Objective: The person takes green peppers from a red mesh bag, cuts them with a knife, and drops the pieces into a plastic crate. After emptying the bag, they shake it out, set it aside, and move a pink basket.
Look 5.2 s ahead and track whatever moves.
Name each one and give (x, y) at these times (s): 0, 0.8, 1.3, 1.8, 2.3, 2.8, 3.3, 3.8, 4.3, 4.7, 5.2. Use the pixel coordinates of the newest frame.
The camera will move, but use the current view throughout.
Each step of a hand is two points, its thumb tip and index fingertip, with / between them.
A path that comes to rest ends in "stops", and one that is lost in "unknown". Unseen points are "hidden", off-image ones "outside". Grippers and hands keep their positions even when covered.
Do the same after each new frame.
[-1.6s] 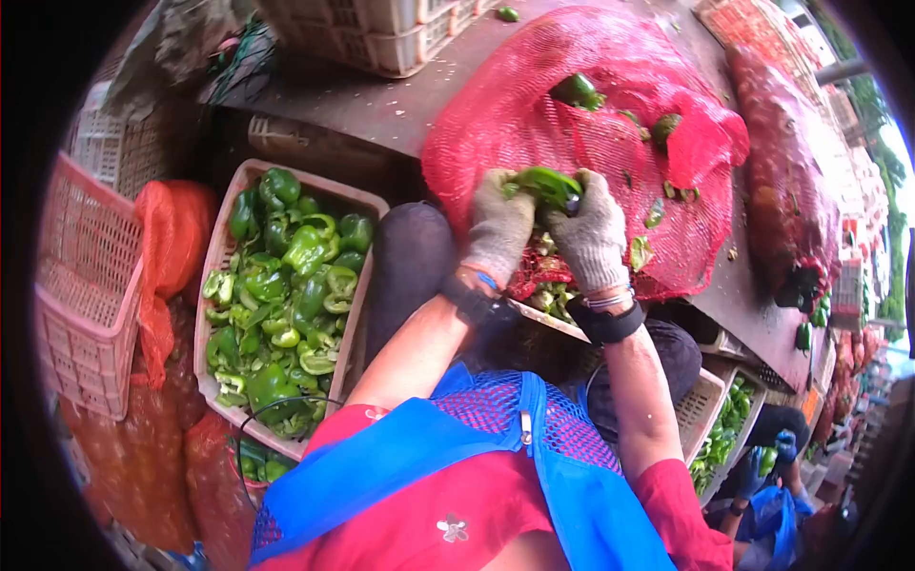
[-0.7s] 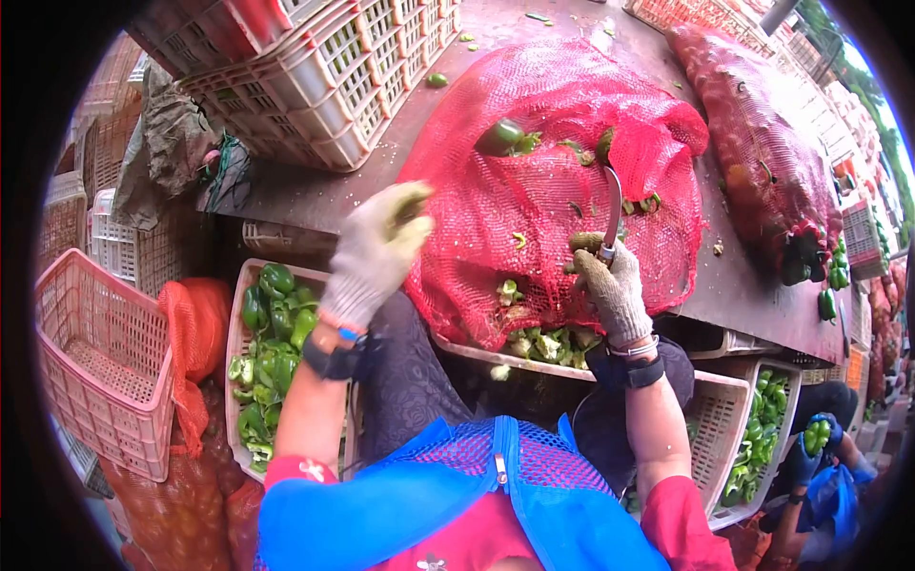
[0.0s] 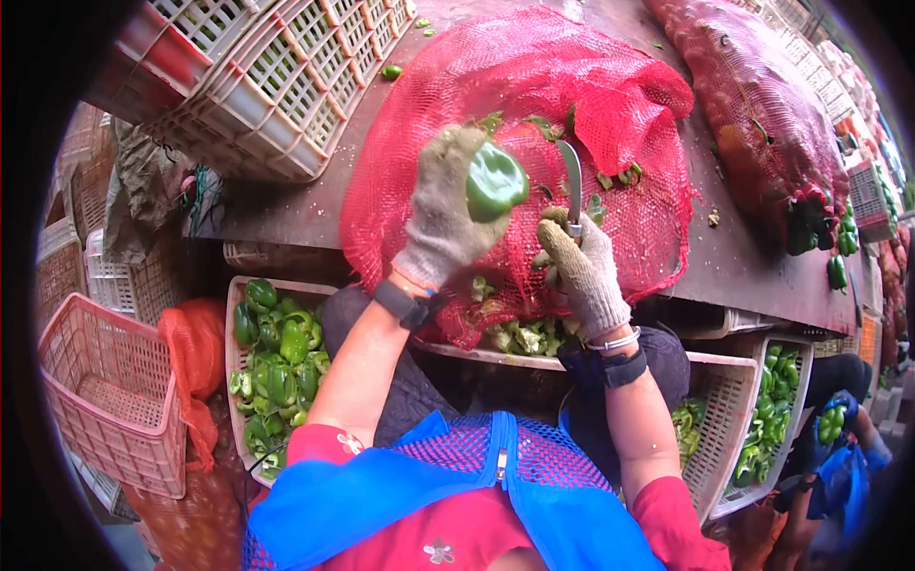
curved knife: (573, 193) (527, 202) (536, 204) (572, 171) (564, 154) (548, 194) (557, 164) (532, 141) (582, 172) (310, 223) (484, 204)
green bell pepper: (493, 181) (486, 222) (504, 211) (535, 185) (520, 185) (510, 189) (518, 191) (495, 193) (497, 219) (483, 229) (463, 243)
left hand: (505, 206)/(480, 129) (468, 226)/(464, 197) (495, 246)/(478, 181) (527, 209)/(523, 152) (513, 190)/(507, 155) (506, 191)/(499, 164) (509, 198)/(505, 167) (479, 210)/(478, 192) (457, 240)/(454, 214) (403, 253)/(402, 235) (435, 250)/(432, 230)
right hand: (541, 229)/(544, 224) (502, 234)/(497, 245) (539, 209)/(512, 214) (537, 200)/(553, 190) (534, 185)/(541, 182) (535, 233)/(542, 236) (534, 190)/(556, 183) (507, 172)/(536, 172) (538, 183)/(541, 189) (308, 293)/(321, 270) (467, 254)/(482, 247)

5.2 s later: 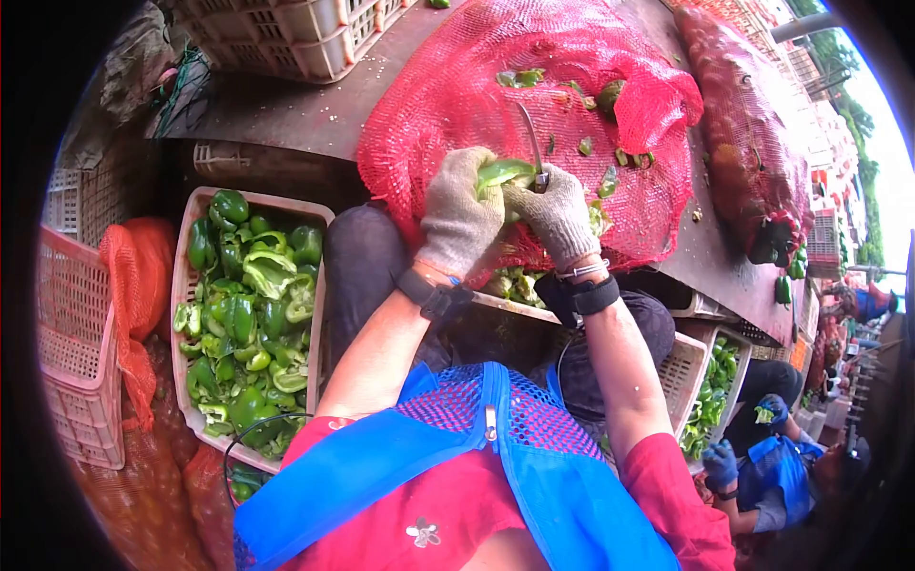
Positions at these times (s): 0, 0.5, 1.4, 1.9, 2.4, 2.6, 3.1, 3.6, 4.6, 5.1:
curved knife: (535, 147) (599, 163) (716, 107) (745, 150) (692, 153) (720, 163) (768, 155) (717, 181) (551, 197) (565, 161)
red mesh bag: (529, 114) (529, 114) (537, 124) (546, 121) (521, 118) (535, 119) (548, 126) (532, 127) stops
green bell pepper: (609, 98) (609, 98) (609, 98) (629, 112) (533, 124) (509, 162) (507, 158) (511, 159) (510, 157) (522, 165)
left hand: (484, 178)/(486, 157) (479, 169)/(485, 151) (588, 127)/(591, 104) (622, 122)/(636, 96) (546, 130)/(549, 109) (518, 157)/(497, 144) (499, 153)/(483, 151) (499, 153)/(485, 146) (496, 155)/(488, 136) (499, 163)/(497, 139)
right hand: (507, 190)/(519, 188) (580, 179)/(558, 191) (695, 122)/(692, 125) (717, 154)/(719, 155) (679, 175)/(686, 177) (706, 189)/(716, 178) (728, 176)/(729, 171) (696, 200)/(697, 206) (559, 217)/(566, 214) (548, 197)/(572, 184)

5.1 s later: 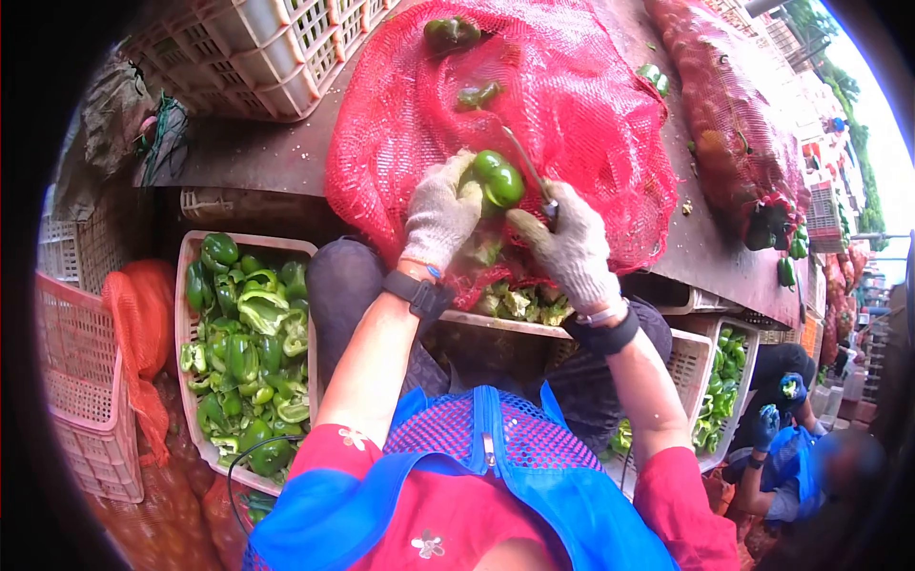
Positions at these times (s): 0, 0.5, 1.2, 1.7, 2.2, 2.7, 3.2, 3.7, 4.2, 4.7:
curved knife: (532, 174) (528, 132) (637, 155) (199, 247) (193, 273) (203, 281) (219, 292) (212, 326) (201, 335) (325, 181)
green bell pepper: (493, 181) (491, 167) (501, 179) (120, 337) (172, 381) (191, 361) (210, 357) (208, 376) (208, 433) (164, 438)
left hand: (468, 183)/(466, 158) (500, 192)/(485, 158) (488, 180)/(491, 155) (134, 307)/(146, 284) (176, 356)/(207, 329) (221, 365)/(210, 344) (241, 364)/(228, 358) (229, 362)/(233, 355) (214, 392)/(216, 384) (188, 421)/(182, 408)
right hand: (517, 215)/(542, 198) (501, 156)/(511, 167) (610, 187)/(593, 170) (213, 290)/(234, 288) (207, 329)/(216, 336) (215, 352)/(218, 332) (246, 349)/(254, 329) (237, 362)/(256, 347) (225, 386)/(241, 396) (308, 274)/(327, 268)

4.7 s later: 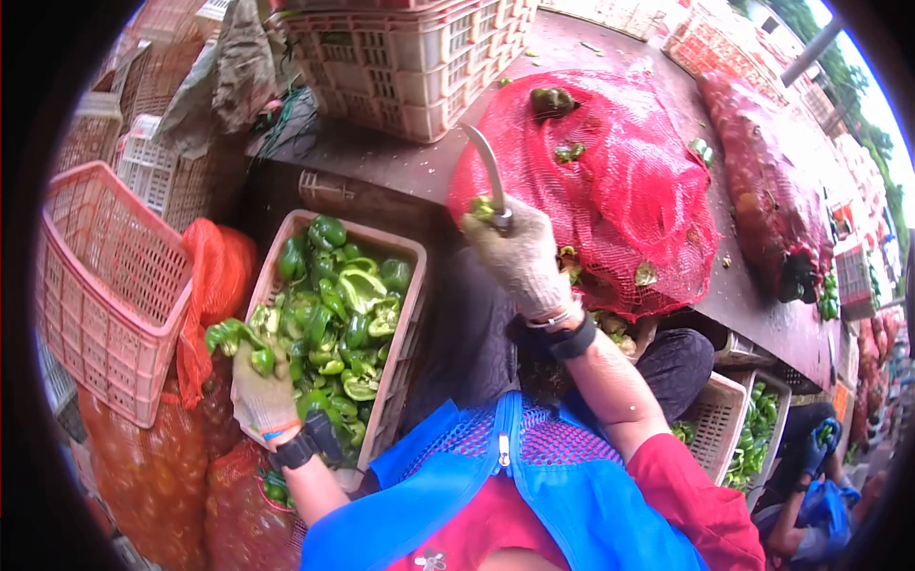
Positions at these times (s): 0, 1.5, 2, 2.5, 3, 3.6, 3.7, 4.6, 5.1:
curved knife: (490, 171) (682, 196) (610, 215) (592, 225) (606, 179) (639, 177) (657, 183) (756, 320) (786, 388)
green pepper with orange patch: (552, 103) (559, 138) (572, 197) (573, 201) (568, 192) (573, 215) (583, 215) (544, 209) (661, 262)
left hand: (265, 348)/(261, 337) (551, 170)/(571, 120) (575, 219)/(567, 182) (567, 193)/(555, 167) (569, 196)/(559, 180) (561, 224)/(560, 196) (568, 221)/(567, 196) (530, 194)/(557, 183) (663, 259)/(667, 219)
right hand: (461, 231)/(472, 233) (668, 220)/(674, 221) (605, 243)/(615, 244) (596, 253)/(600, 251) (578, 194)/(597, 203) (602, 188)/(599, 185) (621, 185)/(617, 183) (767, 253)/(730, 237) (750, 389)/(761, 384)

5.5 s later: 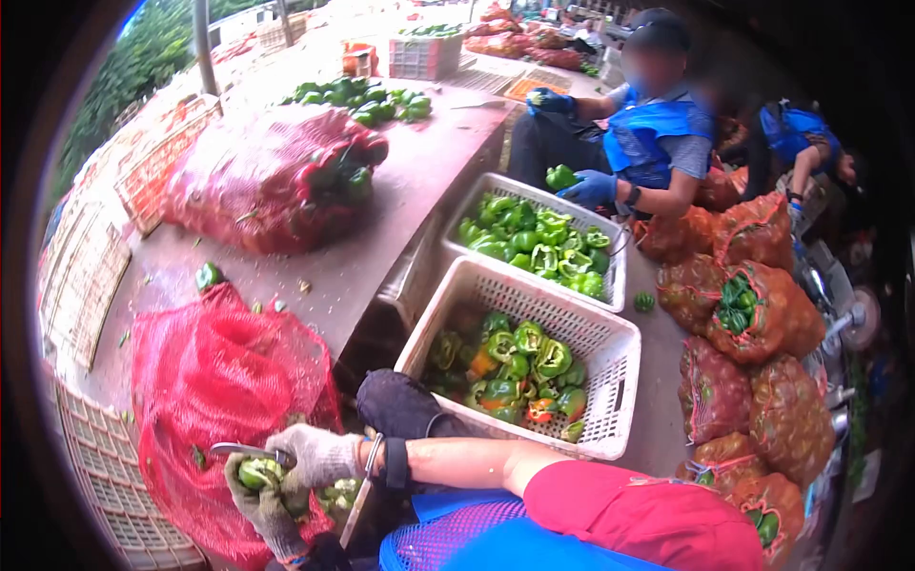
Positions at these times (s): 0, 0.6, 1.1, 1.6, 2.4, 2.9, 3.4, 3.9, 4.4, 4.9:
curved knife: (246, 451) (263, 459) (297, 442) (272, 454) (285, 364) (272, 478) (215, 456) (228, 449) (212, 401) (234, 340)
green pepper with orange patch: (262, 474) (280, 488) (305, 490) (289, 488) (288, 507) (295, 504) outside hidden hidden hidden
left hand: (269, 476)/(240, 453) (279, 481)/(275, 471) (291, 477)/(291, 467) (288, 476)/(283, 460) (262, 496)/(266, 484) (309, 508)/(280, 479) outside outside (418, 490)/(415, 480) (427, 487)/(422, 486)
right hand: (287, 488)/(274, 465) (300, 496)/(297, 487) (307, 483)/(305, 481) (308, 495)/(307, 484) (291, 421)/(287, 419) (308, 512)/(294, 493) (238, 480)/(238, 488) (255, 474)/(248, 454) (233, 429)/(234, 427) (251, 356)/(250, 372)

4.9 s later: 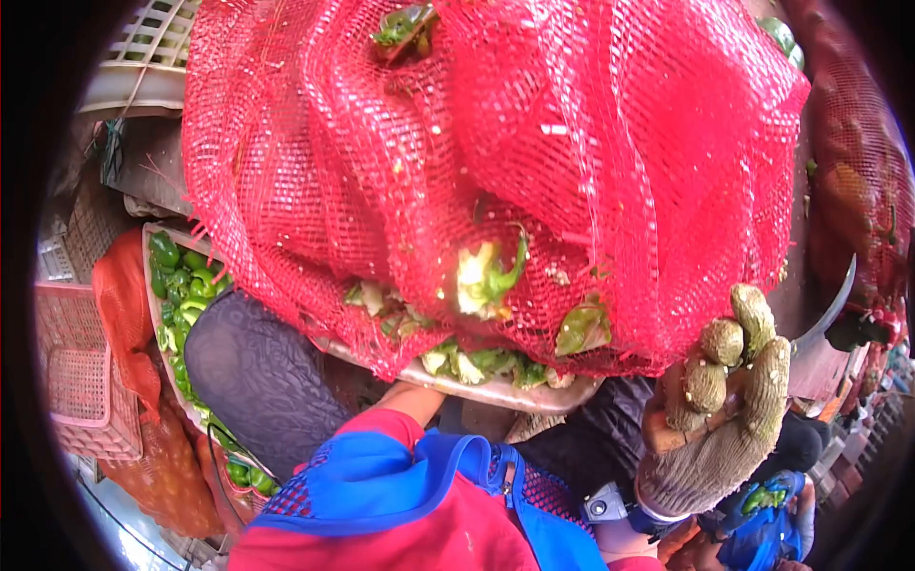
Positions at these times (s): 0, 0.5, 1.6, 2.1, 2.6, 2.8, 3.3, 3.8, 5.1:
curved knife: (825, 314) (833, 361) hidden (834, 95) hidden (447, 87) (393, 79) (365, 189) (386, 121)
green bell pepper: (779, 40) (779, 40) (774, 42) (782, 93) (825, 171) (440, 150) (403, 117) (432, 119) (418, 158)
left hand: (465, 350)/(464, 338) (442, 427)/(446, 408) (530, 251)/(560, 200) (514, 252)/(563, 198) (451, 421)/(408, 14) (372, 327)/(340, 96) (363, 234)/(278, 89) (384, 227)/(295, 89) (328, 255)/(290, 209)
right hand: (780, 351)/(735, 289) (723, 408)/(718, 360) (824, 45)/(842, 72) (790, 99)/(806, 103) unknown

